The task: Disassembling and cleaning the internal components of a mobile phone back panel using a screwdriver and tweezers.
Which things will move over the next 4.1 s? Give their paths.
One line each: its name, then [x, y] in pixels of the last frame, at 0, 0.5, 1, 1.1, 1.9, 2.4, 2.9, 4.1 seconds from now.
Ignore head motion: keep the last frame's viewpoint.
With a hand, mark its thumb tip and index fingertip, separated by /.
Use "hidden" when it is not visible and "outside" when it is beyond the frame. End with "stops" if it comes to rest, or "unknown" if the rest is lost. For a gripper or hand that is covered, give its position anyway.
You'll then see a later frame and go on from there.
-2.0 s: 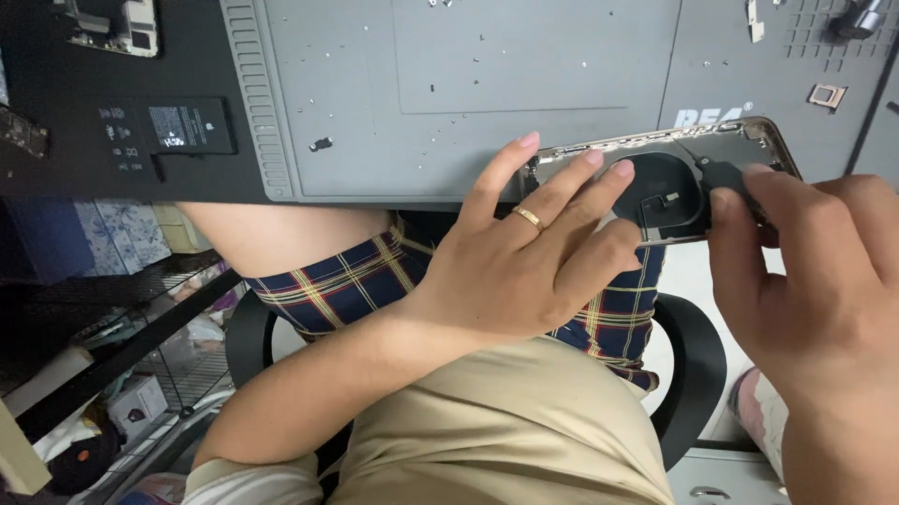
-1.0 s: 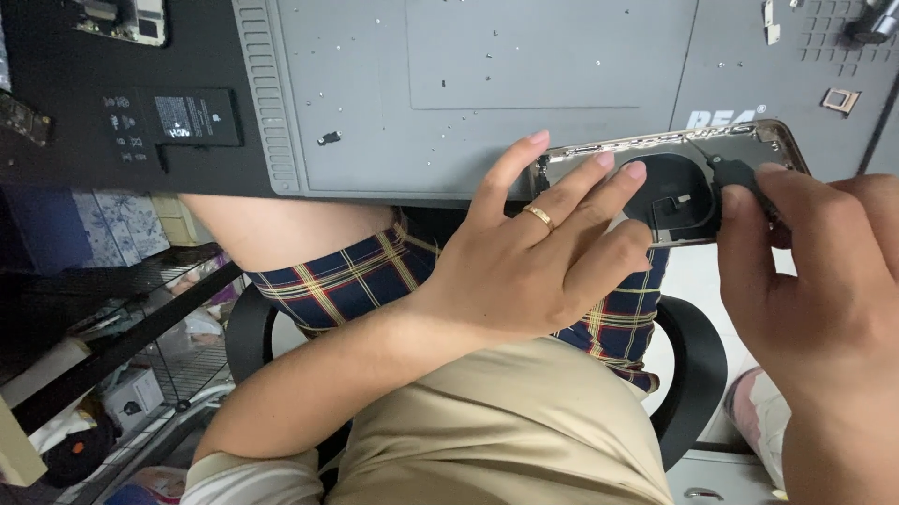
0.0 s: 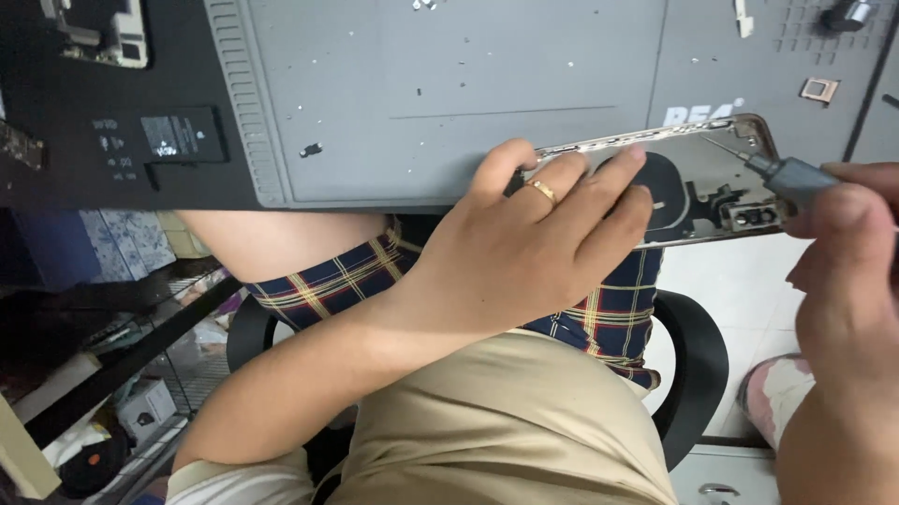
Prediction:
dark gray precision screwdriver: [806, 182] [812, 188] [882, 173] [893, 164] [858, 177] [853, 180] [849, 180] [770, 201]
left hand: [626, 197]/[628, 191] [619, 198]/[637, 200] [601, 189]/[634, 202] [606, 189]/[637, 201] [623, 190]/[637, 203] [624, 192]/[638, 202] [613, 188]/[635, 200] [622, 186]/[635, 201]
right hand: [850, 193]/[824, 178] [860, 199]/[834, 185] outside/[837, 213] [896, 199]/[840, 202] [841, 185]/[869, 175] [841, 184]/[863, 182] [840, 186]/[859, 184] [765, 222]/[798, 185]

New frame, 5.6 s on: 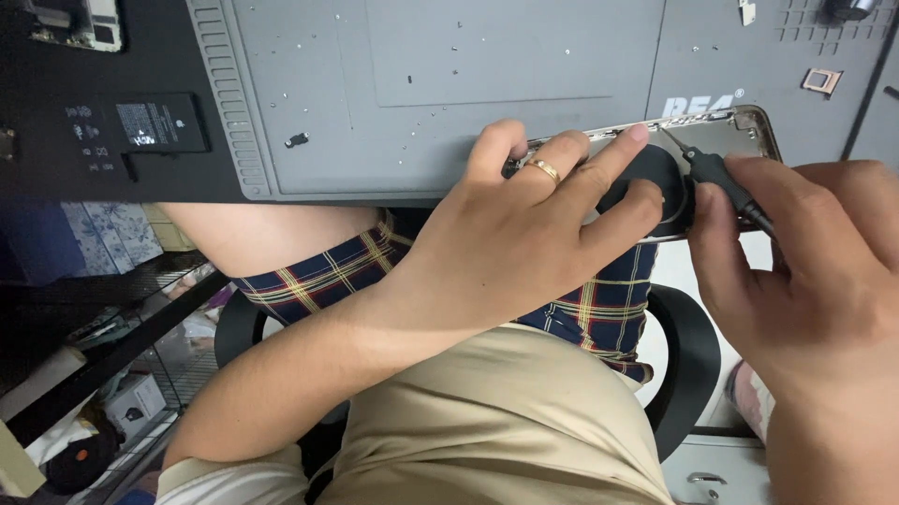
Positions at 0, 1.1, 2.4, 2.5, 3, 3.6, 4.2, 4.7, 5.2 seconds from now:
dark gray precision screwdriver: [719, 181] [722, 180] [724, 184] [724, 184] [769, 188] outside [874, 182] [866, 183] [843, 200]
left hand: [607, 176]/[624, 195] [584, 179]/[625, 193] [592, 174]/[620, 198] [596, 175]/[621, 197] [598, 176]/[621, 197] [604, 180]/[627, 198] [601, 173]/[630, 197] [586, 172]/[628, 196] [593, 175]/[626, 197]
right hand: [717, 177]/[736, 163] [716, 195]/[736, 160] [727, 199]/[726, 165] [728, 197]/[721, 170] [756, 199]/[769, 165] outside/[856, 180] [882, 188]/[864, 174] [861, 188]/[855, 172] [844, 251]/[801, 200]

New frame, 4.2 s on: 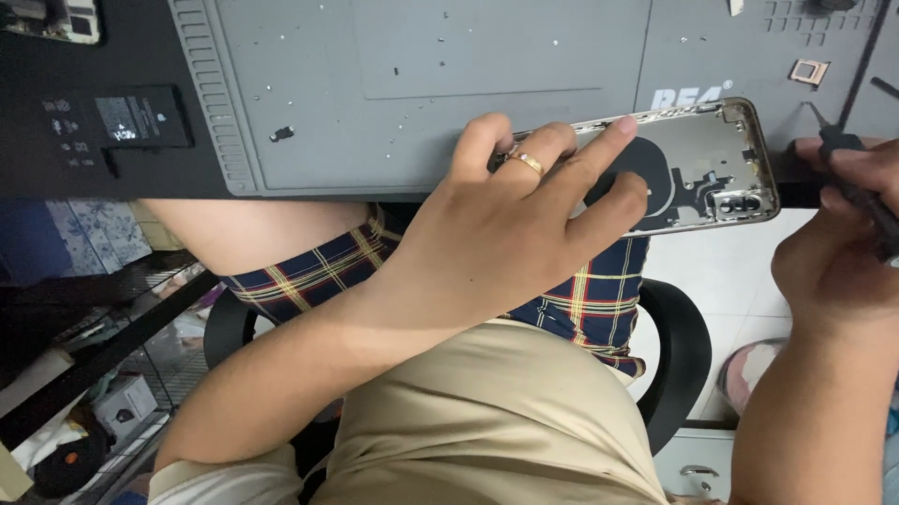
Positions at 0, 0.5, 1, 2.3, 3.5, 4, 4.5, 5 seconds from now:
dark gray precision screwdriver: [854, 174] [846, 175] [824, 192] [792, 203] [837, 218] [719, 202] [708, 200] [705, 198]
left hand: [583, 166]/[611, 190] [568, 165]/[609, 189] [575, 168]/[608, 189] [575, 166]/[606, 190] [564, 169]/[602, 193] stops
right hand: [861, 180]/[844, 166] [841, 180]/[835, 165] [825, 243]/[783, 193] [810, 242]/[764, 209] [818, 260]/[831, 218] [702, 216]/[734, 179] [694, 209]/[721, 175] [696, 207]/[715, 176]

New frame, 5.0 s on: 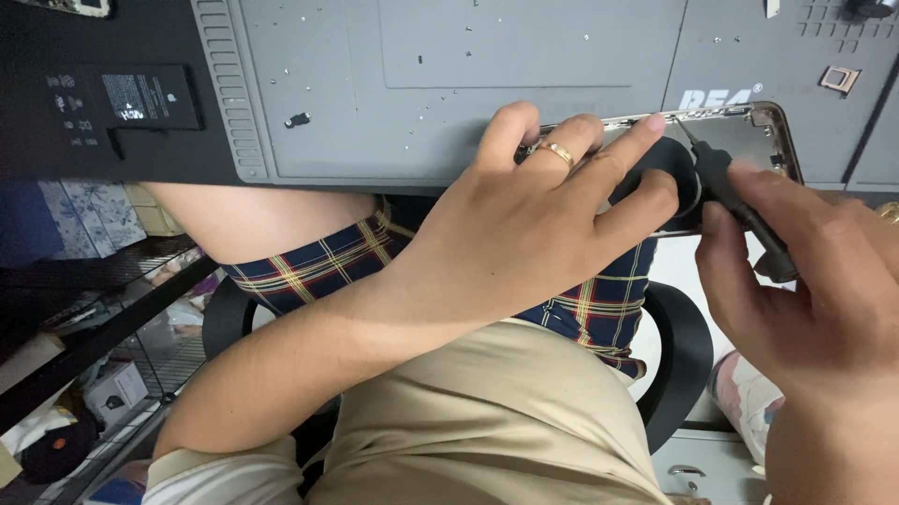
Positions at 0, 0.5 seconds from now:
right hand: [722, 206]/[745, 175] [725, 186]/[723, 145]

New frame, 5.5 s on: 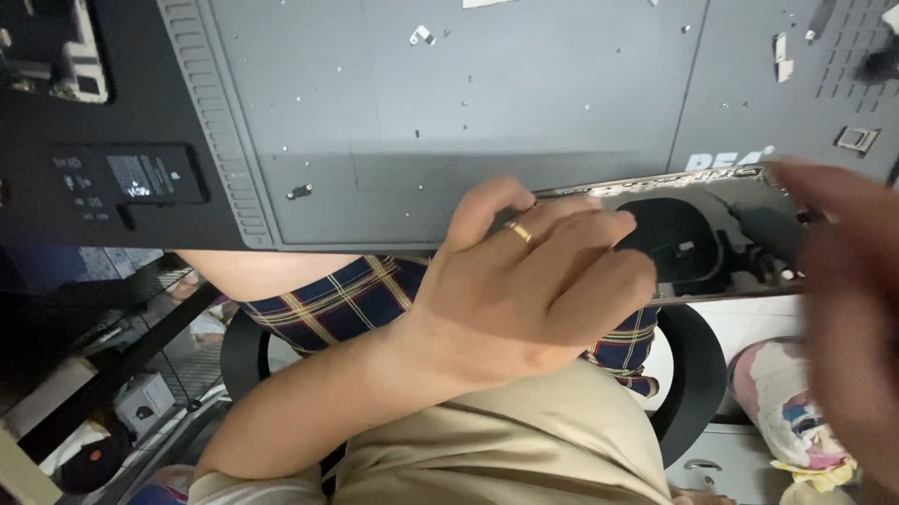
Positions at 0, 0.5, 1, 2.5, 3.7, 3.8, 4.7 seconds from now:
phone back housing: [667, 238] [649, 243] [645, 247] [645, 234] [647, 236] [646, 236] [657, 231]
dark gray precision screwdriver: hidden hidden [884, 163] outside outside outside [843, 280]
left hand: [606, 240]/[601, 289] [620, 271]/[608, 275] [611, 274]/[602, 272] [598, 249]/[609, 247] [595, 245]/[606, 249] [595, 245]/[605, 247] [613, 225]/[612, 241]

